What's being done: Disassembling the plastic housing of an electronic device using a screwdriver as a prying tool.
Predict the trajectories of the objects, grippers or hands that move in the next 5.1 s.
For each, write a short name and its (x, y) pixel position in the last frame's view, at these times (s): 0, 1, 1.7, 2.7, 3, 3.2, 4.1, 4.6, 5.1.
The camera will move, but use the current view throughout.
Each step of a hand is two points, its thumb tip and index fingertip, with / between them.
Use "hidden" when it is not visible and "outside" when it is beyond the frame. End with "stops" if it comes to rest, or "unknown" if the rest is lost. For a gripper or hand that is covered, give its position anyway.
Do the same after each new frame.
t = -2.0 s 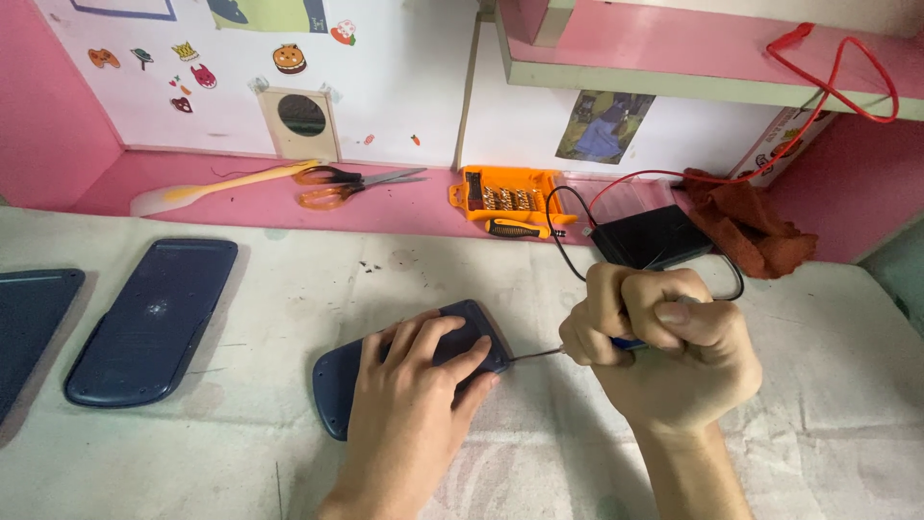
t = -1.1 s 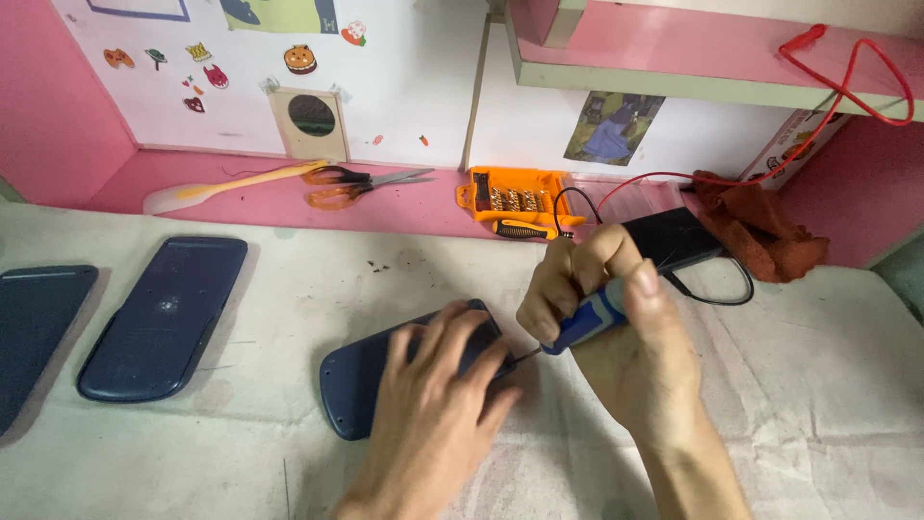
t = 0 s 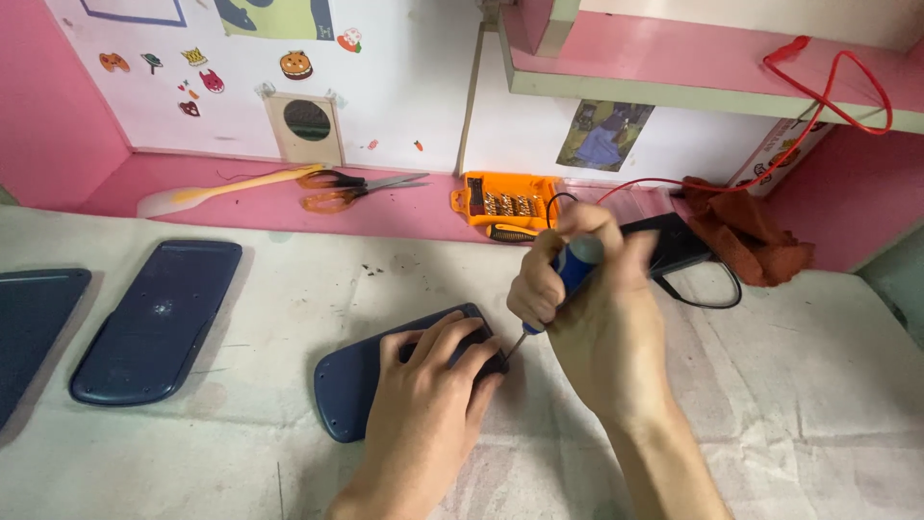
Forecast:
blue and grey handled screwdriver: (556, 292) (564, 294) (570, 293) (569, 284) (566, 290) (560, 280) (559, 282) (613, 280) (591, 286)
right hand: (620, 236)/(565, 253) (623, 232)/(562, 246) (619, 234)/(597, 211) (625, 228)/(602, 201) (585, 243)/(596, 217) (613, 234)/(589, 197) (609, 240)/(578, 206) (667, 226)/(647, 223) (651, 237)/(614, 242)

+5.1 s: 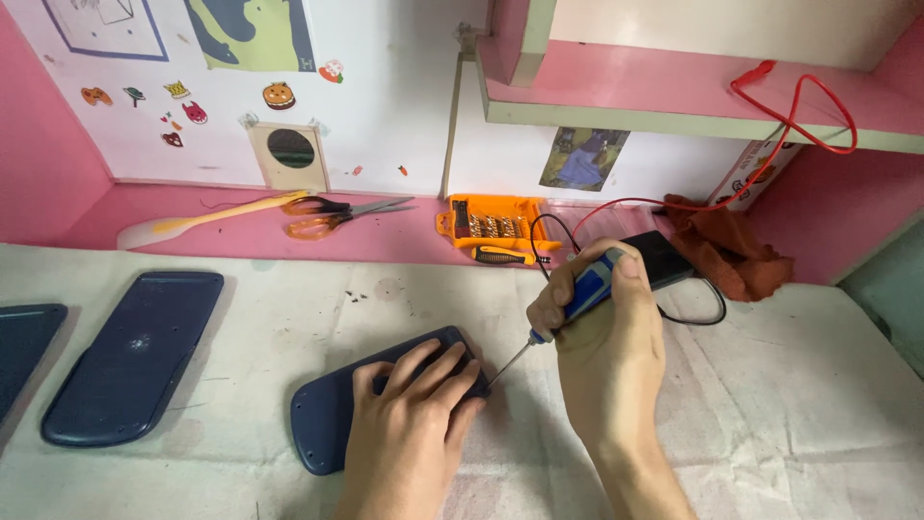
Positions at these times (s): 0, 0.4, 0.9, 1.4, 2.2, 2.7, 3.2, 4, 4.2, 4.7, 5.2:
blue and grey handled screwdriver: (569, 308) (564, 306) (548, 322) (570, 311) (514, 342) (518, 342) (501, 311) (496, 321) (510, 312) (497, 322) (508, 321)
right hand: (625, 257)/(589, 263) (620, 261)/(584, 266) (592, 288)/(555, 306) (631, 264)/(591, 279) (544, 294)/(511, 281) (533, 267)/(529, 323) (539, 220)/(475, 250) (523, 246)/(495, 276) (538, 230)/(514, 265) (513, 246)/(471, 231) (519, 241)/(511, 291)

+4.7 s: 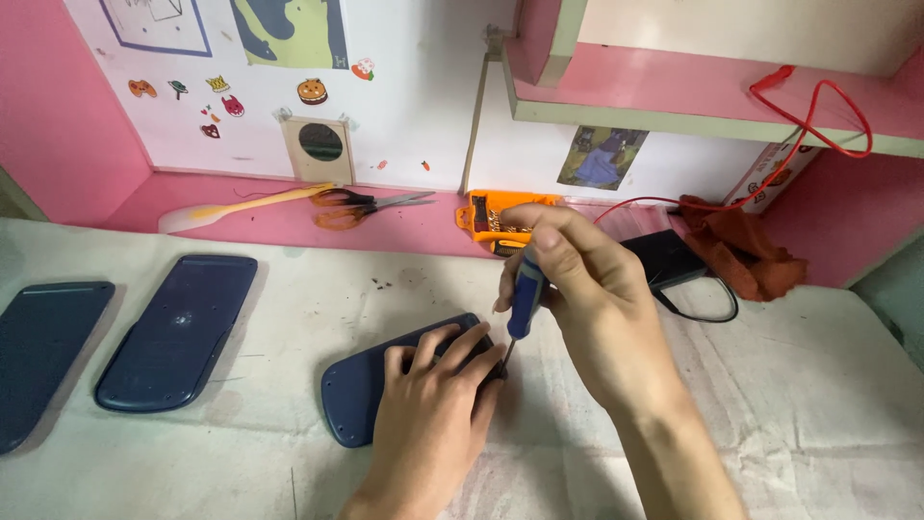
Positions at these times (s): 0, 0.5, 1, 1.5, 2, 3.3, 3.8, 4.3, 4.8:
blue and grey handled screwdriver: (524, 303) (535, 302) (532, 291) (536, 301) (538, 296) (547, 300) (547, 298) (549, 296) (541, 289)
right hand: (542, 233)/(502, 220) (548, 229)/(539, 275) (560, 220)/(523, 245) (543, 240)/(527, 280) (564, 236)/(531, 252) (591, 229)/(556, 269) (603, 225)/(555, 273) (590, 219)/(557, 262) (576, 231)/(537, 215)

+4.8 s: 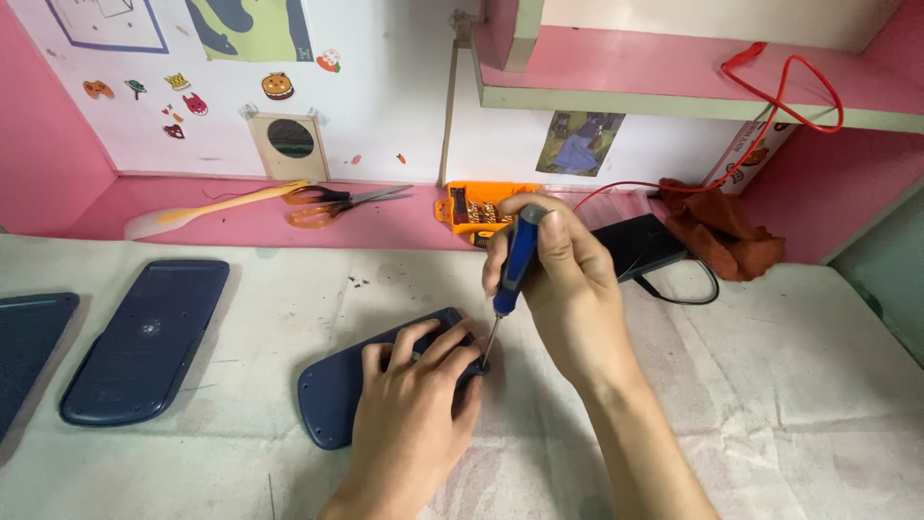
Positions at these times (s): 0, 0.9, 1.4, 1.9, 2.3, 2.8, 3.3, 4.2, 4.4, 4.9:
blue and grey handled screwdriver: (511, 280) (518, 287) (512, 309) (513, 294) (512, 285) (504, 286) (517, 290) (525, 287) stops
right hand: (544, 219)/(505, 205) (546, 216)/(519, 247) (552, 225)/(520, 258) (565, 222)/(525, 240) (557, 221)/(522, 208) (533, 236)/(490, 222) (539, 232)/(516, 239) (585, 215)/(515, 233) (570, 219)/(539, 236) (579, 214)/(528, 218)

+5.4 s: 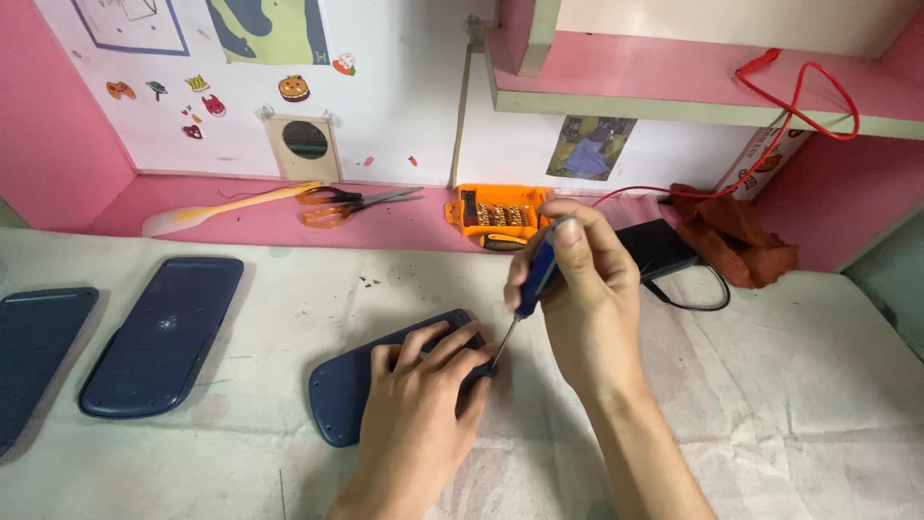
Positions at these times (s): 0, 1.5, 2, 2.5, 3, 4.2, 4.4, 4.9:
dark blue calculator housing: (399, 374) (400, 376) (402, 373) (406, 373) (402, 378) (353, 379) (353, 379) (366, 376)
blue and grey handled screwdriver: (533, 286) (531, 288) (534, 293) (553, 280) (579, 301) (495, 266) (490, 270) (547, 299)
left hand: (488, 375)/(494, 356) (487, 378)/(493, 355) (487, 379)/(493, 353) (487, 378)/(447, 306) (489, 384)/(451, 323) (442, 371)/(396, 313) (441, 370)/(398, 313) (451, 370)/(416, 326)
right hand: (565, 228)/(541, 216) (570, 229)/(542, 223) (568, 228)/(541, 235) (588, 224)/(547, 232) (639, 270)/(618, 298) (536, 223)/(502, 203) (535, 212)/(498, 220) (557, 225)/(548, 235)

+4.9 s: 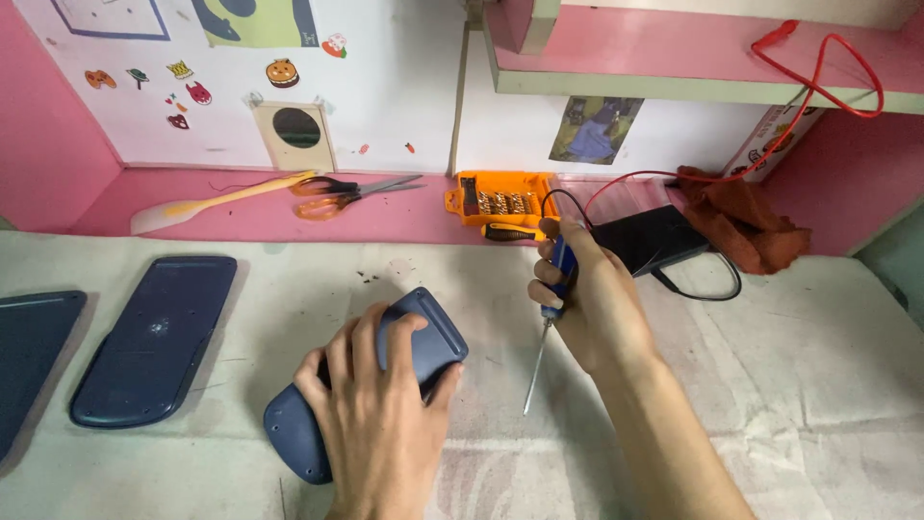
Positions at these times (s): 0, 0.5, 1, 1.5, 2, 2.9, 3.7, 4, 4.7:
dark blue calculator housing: (367, 383) (403, 395) (397, 393) (387, 385) (387, 376) stops
blue and grey handled screwdriver: (554, 296) (586, 295) (573, 297) (560, 301) (534, 312) (477, 307) (501, 310) (489, 315) (513, 305)
left hand: (455, 372)/(417, 329) (486, 381)/(445, 337) (485, 389)/(451, 342) (473, 394)/(459, 340) (469, 379)/(465, 335) (461, 281)/(454, 305) (501, 319)/(503, 358) (520, 350)/(495, 319) (508, 317)/(529, 345)
right hand: (564, 218)/(554, 228) (604, 220)/(590, 231) (617, 222)/(616, 264) (608, 227)/(609, 276) (556, 238)/(532, 268) (481, 232)/(453, 252) (494, 250)/(449, 214) (479, 250)/(463, 256) (501, 250)/(464, 224)

